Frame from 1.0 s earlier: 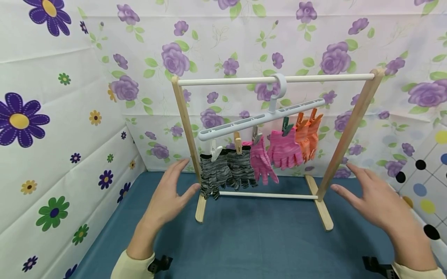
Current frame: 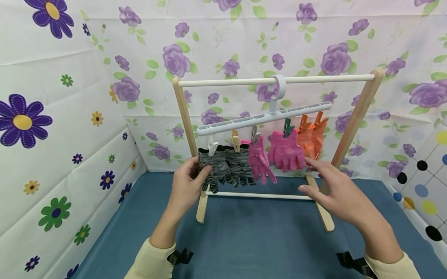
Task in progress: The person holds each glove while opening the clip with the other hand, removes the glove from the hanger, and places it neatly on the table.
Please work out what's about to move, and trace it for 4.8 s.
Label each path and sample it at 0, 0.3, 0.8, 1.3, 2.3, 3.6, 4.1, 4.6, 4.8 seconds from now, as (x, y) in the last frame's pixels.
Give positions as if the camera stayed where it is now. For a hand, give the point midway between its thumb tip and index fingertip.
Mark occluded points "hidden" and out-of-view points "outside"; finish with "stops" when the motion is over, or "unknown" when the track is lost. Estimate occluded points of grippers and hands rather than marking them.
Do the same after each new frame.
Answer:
black and gray striped glove: (214, 167) (215, 166) (216, 167) (217, 168) (217, 177) (217, 177) (214, 180) (204, 181) (201, 181)
white clip: (212, 147) (212, 147) (212, 147) (212, 147) (202, 142) (205, 146) (206, 143) (206, 139) (205, 138)
left hand: (209, 163) (208, 161) (207, 157) (207, 158) (209, 161) (210, 164) (204, 170) (196, 170) (193, 170)
right hand: (296, 172) (279, 170) (242, 163) (222, 152) (206, 137) stops

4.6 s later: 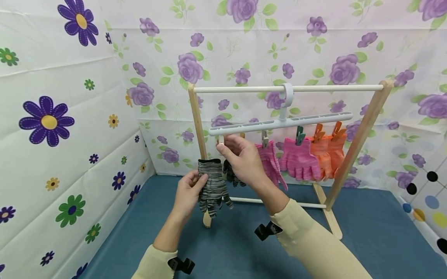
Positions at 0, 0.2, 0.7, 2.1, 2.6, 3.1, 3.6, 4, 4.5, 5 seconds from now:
black and gray striped glove: (213, 184) (208, 184) (194, 184) (178, 185) (177, 184) (176, 183) (172, 184) (168, 189) (168, 191) (170, 192)
white clip: (221, 142) (220, 141) (214, 140) (209, 140) stops
pale blue clip hanger: (283, 123) (282, 123) (277, 123) (271, 123) stops
left hand: (206, 173) (203, 173) (195, 173) (180, 173) (176, 171) (172, 171) (165, 172) (161, 176) (162, 179) (163, 181)
right hand: (217, 142) (215, 141) (210, 140) (214, 145) (216, 152) (220, 159) (227, 168) (232, 177) (243, 186) (256, 195)

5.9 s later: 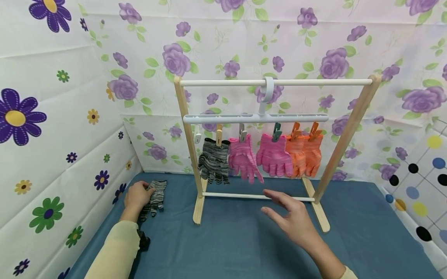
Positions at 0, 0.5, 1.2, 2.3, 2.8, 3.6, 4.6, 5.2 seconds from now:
black and gray striped glove: (214, 160) (214, 160) (214, 160) (214, 160) (214, 160) (215, 166) (212, 169) (211, 171)
left hand: (151, 186) (149, 180) (160, 164) (199, 156) (207, 149) (209, 154) (206, 159) (206, 160)
right hand: (259, 199) (267, 197) (272, 187) (254, 168) (242, 157) (220, 139) (214, 132) (214, 133)

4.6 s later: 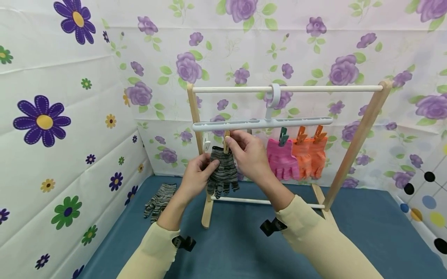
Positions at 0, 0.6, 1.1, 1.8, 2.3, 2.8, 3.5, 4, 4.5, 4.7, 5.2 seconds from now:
black and gray striped glove: (223, 171) (222, 173) (214, 179) (194, 181) (189, 182) (187, 183) (186, 186) (186, 189) (189, 191) (190, 192) (190, 195)
left hand: (216, 162) (215, 164) (209, 166) (189, 167) (184, 169) (181, 171) (179, 170) (179, 173) (181, 175) stops
right hand: (224, 136) (224, 137) (224, 137) (225, 138) (226, 137) (225, 136) (228, 139) (232, 141) (240, 146) (244, 148) (252, 155)

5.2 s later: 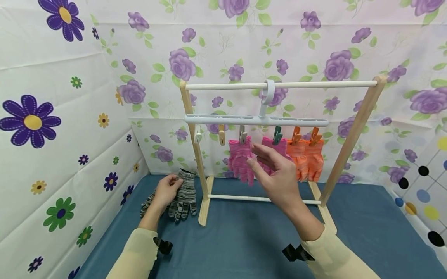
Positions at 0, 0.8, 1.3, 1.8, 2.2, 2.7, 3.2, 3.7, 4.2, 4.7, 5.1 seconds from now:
black and gray striped glove: (184, 195) (186, 198) (185, 202) stops
pink glove: (241, 160) (241, 160) (241, 160) (241, 160) (241, 160) (241, 160) (241, 160) (241, 160) (241, 160) (252, 166) (253, 172)
left hand: (179, 176) (183, 181) (181, 183) (179, 181) (178, 174) (186, 168) (203, 167) (219, 163) (233, 157) (241, 155) (242, 157)
right hand: (246, 153) (258, 161) (262, 163) (267, 164) (272, 163) (274, 162) (272, 160) (267, 154) (258, 148) (250, 142) (246, 139)

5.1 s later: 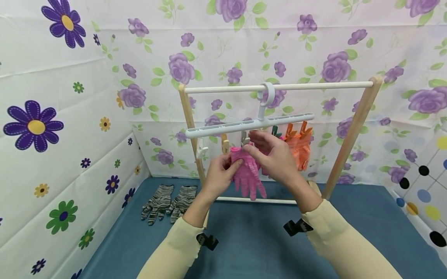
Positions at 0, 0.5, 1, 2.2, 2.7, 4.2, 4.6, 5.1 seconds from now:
pink glove: (247, 172) (246, 173) (243, 174) (241, 175) (240, 177) (213, 189) (202, 192) (184, 197)
left hand: (241, 159) (240, 158) (238, 159) (236, 159) (234, 162) (208, 174) (199, 177) (182, 183)
right hand: (245, 140) (240, 138) (237, 138) (235, 135) stops

